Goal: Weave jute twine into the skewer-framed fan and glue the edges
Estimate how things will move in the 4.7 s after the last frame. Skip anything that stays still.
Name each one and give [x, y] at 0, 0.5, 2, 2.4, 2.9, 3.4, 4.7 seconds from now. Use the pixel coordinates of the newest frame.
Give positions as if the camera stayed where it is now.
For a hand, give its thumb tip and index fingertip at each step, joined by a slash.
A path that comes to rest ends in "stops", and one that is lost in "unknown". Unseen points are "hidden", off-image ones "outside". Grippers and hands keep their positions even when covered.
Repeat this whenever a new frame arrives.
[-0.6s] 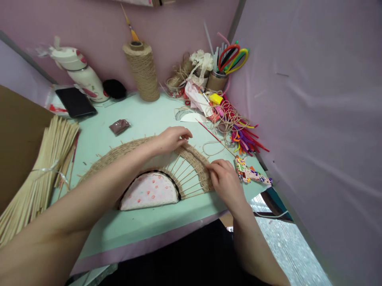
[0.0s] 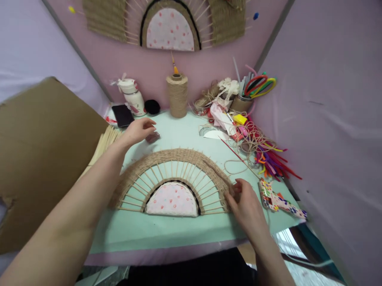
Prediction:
long brown clay strip: [219, 176] [227, 181] [229, 182] [229, 181] [223, 178] stops
left hand: [157, 129]/[157, 126] [216, 176]/[222, 177] [225, 195]/[232, 194] [227, 197]/[236, 194] [224, 197]/[232, 196] [227, 193]/[236, 191] [156, 142]/[153, 125]
right hand: [229, 191]/[234, 181] [235, 194]/[228, 190] [239, 204]/[236, 202] [240, 210]/[234, 200] [242, 215]/[241, 200] [243, 212]/[239, 200] [228, 208]/[225, 199]

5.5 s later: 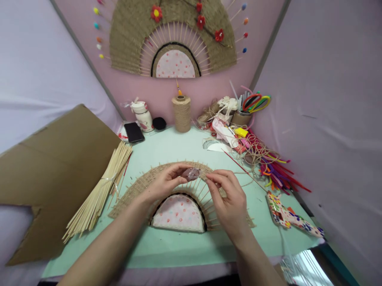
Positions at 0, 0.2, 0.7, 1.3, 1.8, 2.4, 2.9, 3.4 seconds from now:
brown clay in plastic packet: [191, 174] [187, 178] [187, 182] [188, 181] [185, 182] [156, 150] stops
short brown clay strip: hidden hidden hidden hidden hidden [202, 181] [208, 187] [215, 189]
left hand: [188, 179]/[193, 168] [183, 182]/[190, 173] [179, 186]/[187, 178] [179, 187]/[190, 177] [181, 187]/[190, 179] [157, 152]/[158, 144] [211, 188]/[209, 184] [213, 190]/[213, 186]
right hand: [210, 181]/[205, 176] [202, 182]/[196, 179] [192, 185]/[189, 181] [192, 186]/[189, 183] [193, 188]/[195, 188] [202, 180]/[202, 178] [205, 193]/[202, 190] [221, 188]/[219, 182]

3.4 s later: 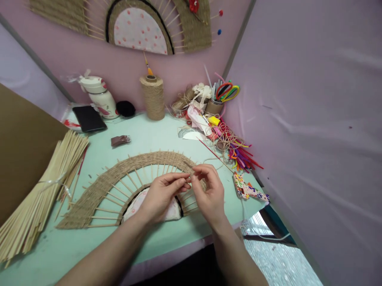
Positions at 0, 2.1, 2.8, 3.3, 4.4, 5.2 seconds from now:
left hand: [188, 179]/[188, 175] [146, 182]/[169, 149] [168, 219]/[184, 169] [166, 214]/[185, 171] [199, 185]/[192, 180] [186, 175]/[182, 170]
right hand: [196, 176]/[194, 171] [164, 238]/[174, 169] [191, 186]/[195, 154] unknown

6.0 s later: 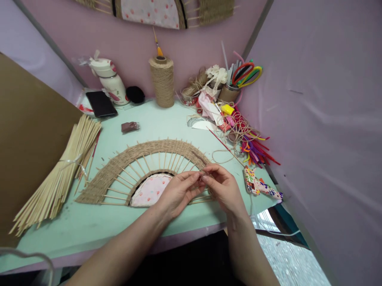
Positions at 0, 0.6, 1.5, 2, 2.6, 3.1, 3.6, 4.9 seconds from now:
left hand: [203, 173]/[202, 175] [203, 175]/[198, 171] [210, 187]/[219, 180] [183, 177]/[215, 166] [170, 163]/[187, 137] [204, 229]/[204, 169] [231, 259]/[214, 188] [241, 260]/[227, 189]
right hand: [202, 177]/[204, 171] [207, 178]/[204, 176] [216, 166]/[210, 147] [204, 187]/[209, 146] [162, 263]/[188, 175] [228, 197]/[211, 149] [265, 182]/[242, 140] [260, 176]/[244, 141]

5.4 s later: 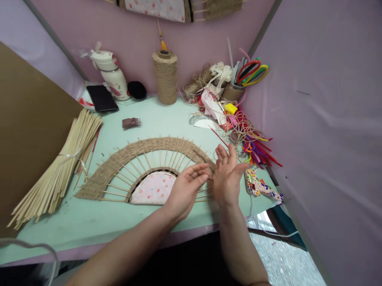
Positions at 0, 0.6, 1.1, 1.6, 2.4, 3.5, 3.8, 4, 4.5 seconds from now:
short brown clay strip: [209, 176] [188, 164] [184, 162] [187, 163] hidden [207, 169] [203, 170] stops
left hand: [209, 175]/[207, 166] [187, 160]/[182, 156] [169, 151]/[188, 147] [173, 154]/[193, 151] [170, 156]/[195, 150] [206, 172]/[205, 163] [206, 170]/[200, 158] [206, 172]/[199, 160] [207, 170]/[201, 157]
right hand: [249, 166]/[232, 142] [185, 186]/[196, 154] [176, 195]/[190, 161] [184, 192]/[204, 158] [170, 203]/[189, 163] [216, 175]/[220, 165] [208, 176]/[212, 169] [205, 175]/[209, 170] [207, 177]/[209, 172]

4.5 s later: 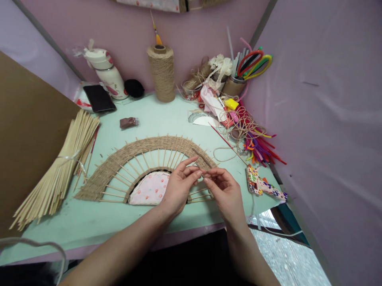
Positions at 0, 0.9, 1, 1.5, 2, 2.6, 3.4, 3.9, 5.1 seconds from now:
short brown clay strip: [202, 172] [203, 172] [204, 171] [203, 171] [202, 162] [200, 157] stops
left hand: [205, 170]/[199, 157] [204, 169]/[200, 156] [205, 169]/[202, 158] [207, 170]/[200, 160] [197, 159]/[196, 155] [196, 155]/[199, 156] [195, 155]/[200, 151] [196, 156]/[202, 151] [191, 153]/[195, 154]
right hand: [205, 177]/[208, 173] [214, 180]/[215, 170] [214, 179]/[215, 169] [207, 179]/[209, 172] [210, 167]/[210, 163] [208, 163]/[205, 160] [208, 163]/[204, 158] [212, 165]/[204, 158] [211, 167]/[206, 160]

